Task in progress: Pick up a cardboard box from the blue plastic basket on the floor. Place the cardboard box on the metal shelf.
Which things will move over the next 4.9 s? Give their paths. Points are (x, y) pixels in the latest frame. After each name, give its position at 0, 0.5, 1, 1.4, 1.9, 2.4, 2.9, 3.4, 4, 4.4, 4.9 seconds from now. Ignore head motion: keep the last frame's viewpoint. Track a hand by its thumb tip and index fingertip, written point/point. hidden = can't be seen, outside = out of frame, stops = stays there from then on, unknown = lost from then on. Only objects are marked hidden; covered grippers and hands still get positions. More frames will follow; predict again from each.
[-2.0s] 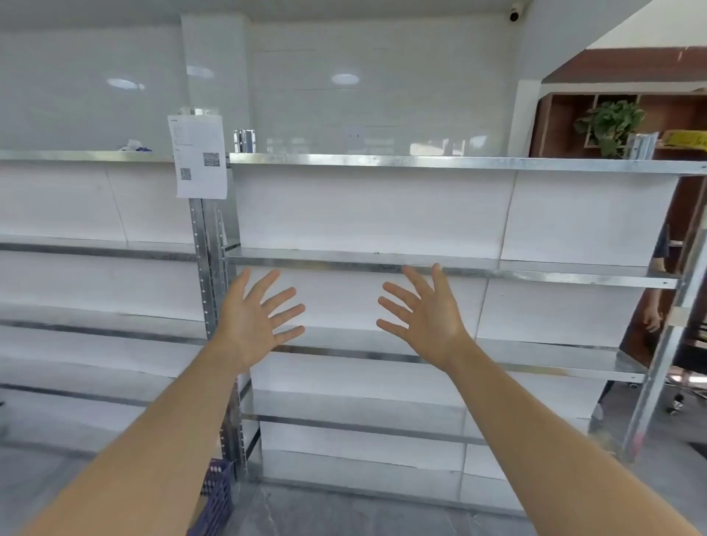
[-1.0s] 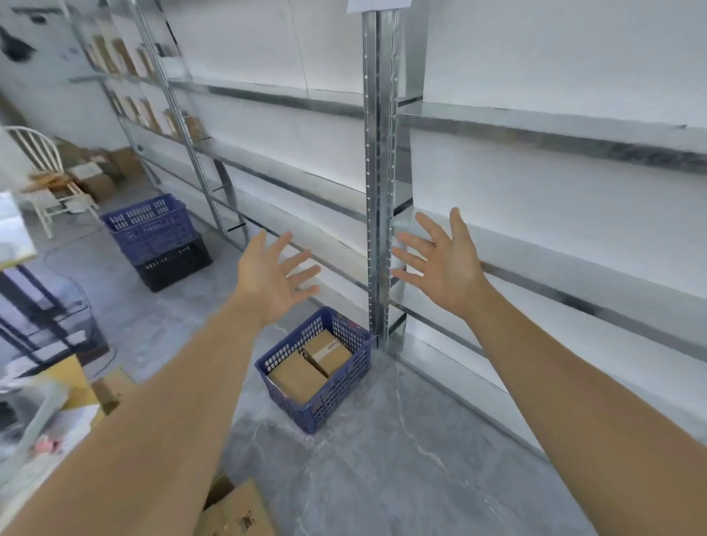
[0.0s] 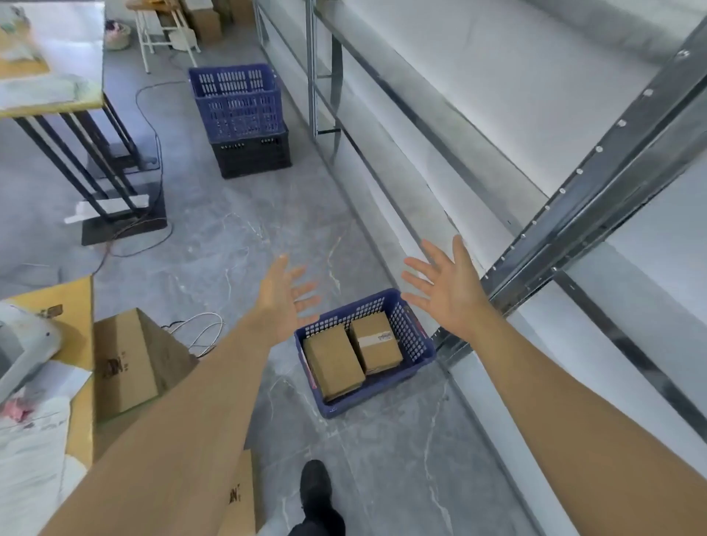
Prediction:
cardboard box with label marked 7786: (334, 360) (334, 360) (334, 360) (334, 360) (334, 358) (337, 341) (325, 288) (331, 229) (341, 207) (370, 195) (361, 205)
left hand: (286, 255)/(308, 268) (294, 272)/(307, 285) (304, 322)/(310, 332) (317, 332)/(320, 347) (314, 348)/(312, 366) (309, 334)/(315, 346) (282, 302)/(292, 292) (301, 233)/(270, 237) (309, 221)/(297, 196) (325, 212)/(306, 194) (342, 227)/(311, 194)
right hand: (452, 234)/(419, 241) (390, 247)/(373, 259) (364, 297)/(354, 306) (355, 322)/(350, 330) (349, 335)/(349, 346) (357, 325)/(355, 324) (353, 275)/(352, 262) (379, 223)/(386, 185) (380, 197)/(367, 182) (404, 197)/(392, 185) (423, 193)/(408, 171)

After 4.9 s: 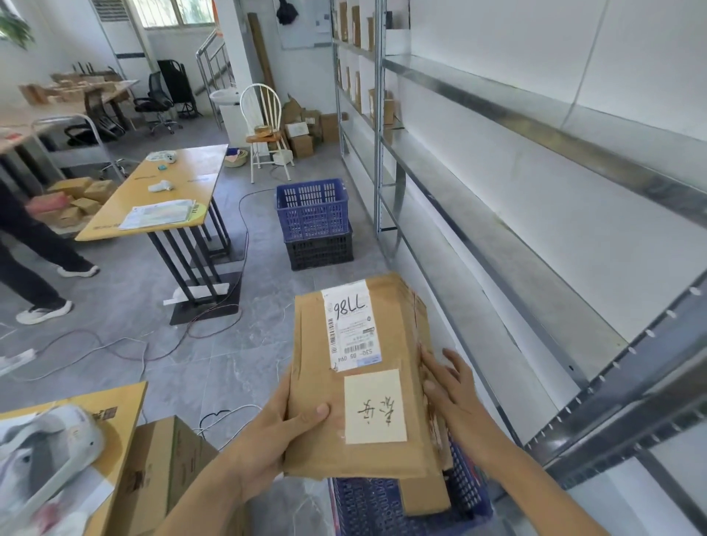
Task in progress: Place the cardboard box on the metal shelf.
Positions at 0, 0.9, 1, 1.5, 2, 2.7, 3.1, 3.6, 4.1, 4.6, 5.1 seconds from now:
cardboard box with label marked 7786: (360, 378) (349, 385) (346, 375) (357, 394) (353, 398) (348, 328) (369, 342) (451, 320) (556, 315) outside hidden
left hand: (333, 408)/(315, 358) (302, 393)/(281, 356) (297, 380)/(270, 357) (278, 383)/(279, 355) (286, 373)/(285, 349) (291, 306)/(284, 269) (285, 334)/(294, 307) (376, 316)/(386, 312) (437, 289)/(470, 299) outside unknown
right hand: (423, 377)/(417, 339) (425, 358)/(431, 354) (426, 359)/(431, 357) (421, 373)/(417, 356) (423, 353)/(436, 312) (428, 345)/(400, 330) (439, 344)/(416, 324) (517, 331)/(492, 306) (671, 376)/(654, 312) unknown

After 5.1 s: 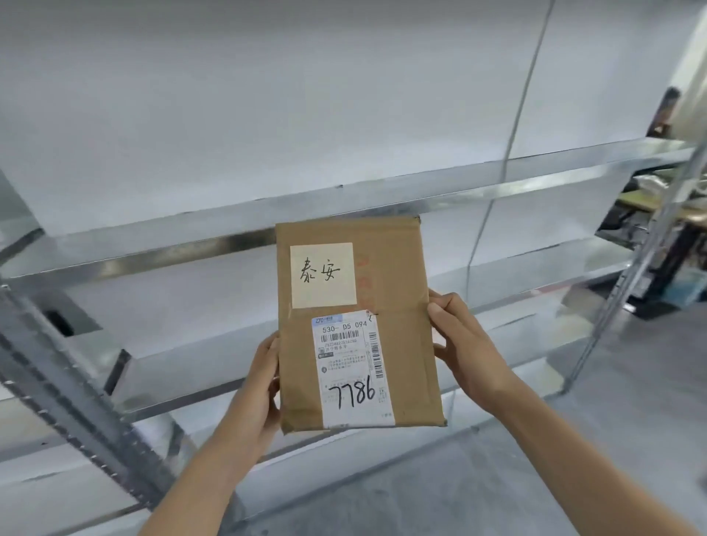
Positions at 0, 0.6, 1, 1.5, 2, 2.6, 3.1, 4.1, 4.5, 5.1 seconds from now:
cardboard box with label marked 7786: (358, 324) outside outside (690, 241) (686, 246) (689, 225) (649, 224) (617, 222) (621, 221) (629, 214)
left hand: (283, 335)/(299, 327) (590, 277)/(611, 285) (633, 263)/(667, 273) (618, 233)/(632, 245) (630, 237)/(638, 246) (634, 223)/(647, 230) (608, 226)/(603, 226) (590, 225)/(577, 226) (592, 220)/(588, 215) (582, 212)/(566, 218)
right hand: (430, 306)/(430, 321) outside outside outside outside outside (685, 221)/(682, 222) (645, 225)/(656, 225) (643, 225)/(641, 233) (654, 209)/(646, 219)

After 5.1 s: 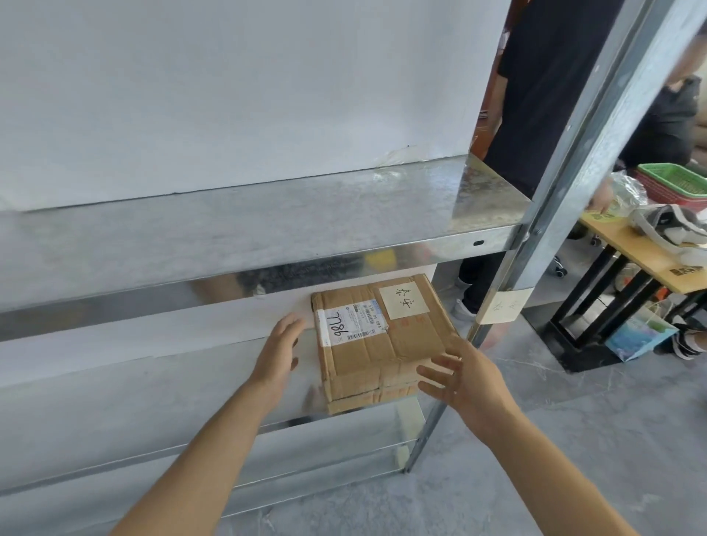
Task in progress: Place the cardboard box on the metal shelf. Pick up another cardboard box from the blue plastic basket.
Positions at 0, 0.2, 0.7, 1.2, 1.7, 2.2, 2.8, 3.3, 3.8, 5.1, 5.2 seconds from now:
left hand: (301, 318)/(297, 312) (253, 327)/(265, 320) outside unknown
right hand: (446, 336)/(435, 345) (424, 318)/(404, 323) (215, 351)/(173, 371) outside unknown

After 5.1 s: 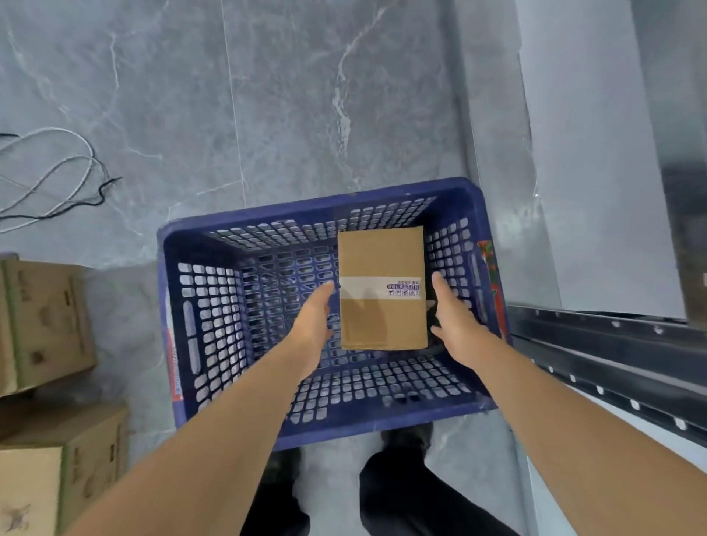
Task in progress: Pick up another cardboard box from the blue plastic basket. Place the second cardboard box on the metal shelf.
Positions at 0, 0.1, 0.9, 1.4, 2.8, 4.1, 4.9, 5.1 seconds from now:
small cardboard box with white tape and 济南 note: (382, 288) (383, 288) (343, 286) hidden hidden hidden hidden hidden
left hand: (330, 282)/(324, 286) (340, 279)/(343, 282) (212, 287)/(251, 286) unknown
right hand: (436, 273)/(429, 280) (429, 271)/(410, 284) (437, 251)/(378, 272) unknown

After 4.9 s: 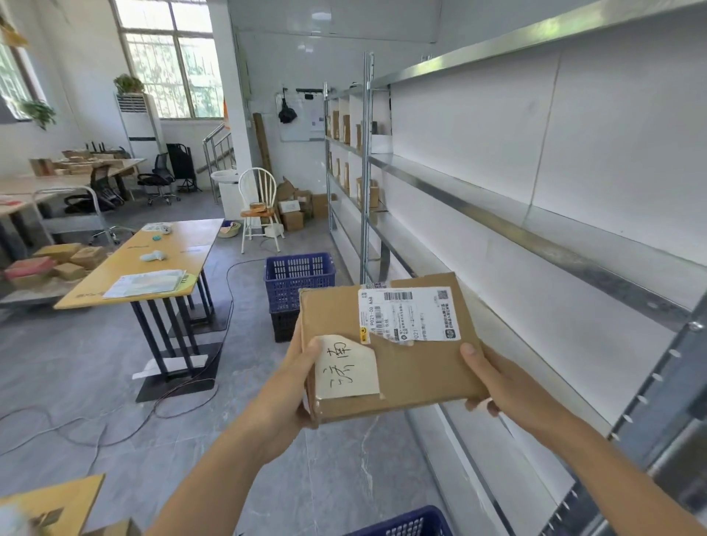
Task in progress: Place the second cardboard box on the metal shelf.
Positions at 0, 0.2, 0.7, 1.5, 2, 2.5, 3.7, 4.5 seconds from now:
small cardboard box with white tape and 济南 note: (390, 348) (397, 360) (395, 372) (553, 380) outside hidden hidden hidden
left hand: (317, 336)/(325, 315) (315, 346)/(324, 323) (312, 342)/(334, 330) (475, 354)/(480, 332) (696, 463)/outside unknown
right hand: (467, 342)/(448, 333) (466, 348)/(454, 338) (452, 383)/(444, 380) (656, 408)/(596, 383) outside unknown

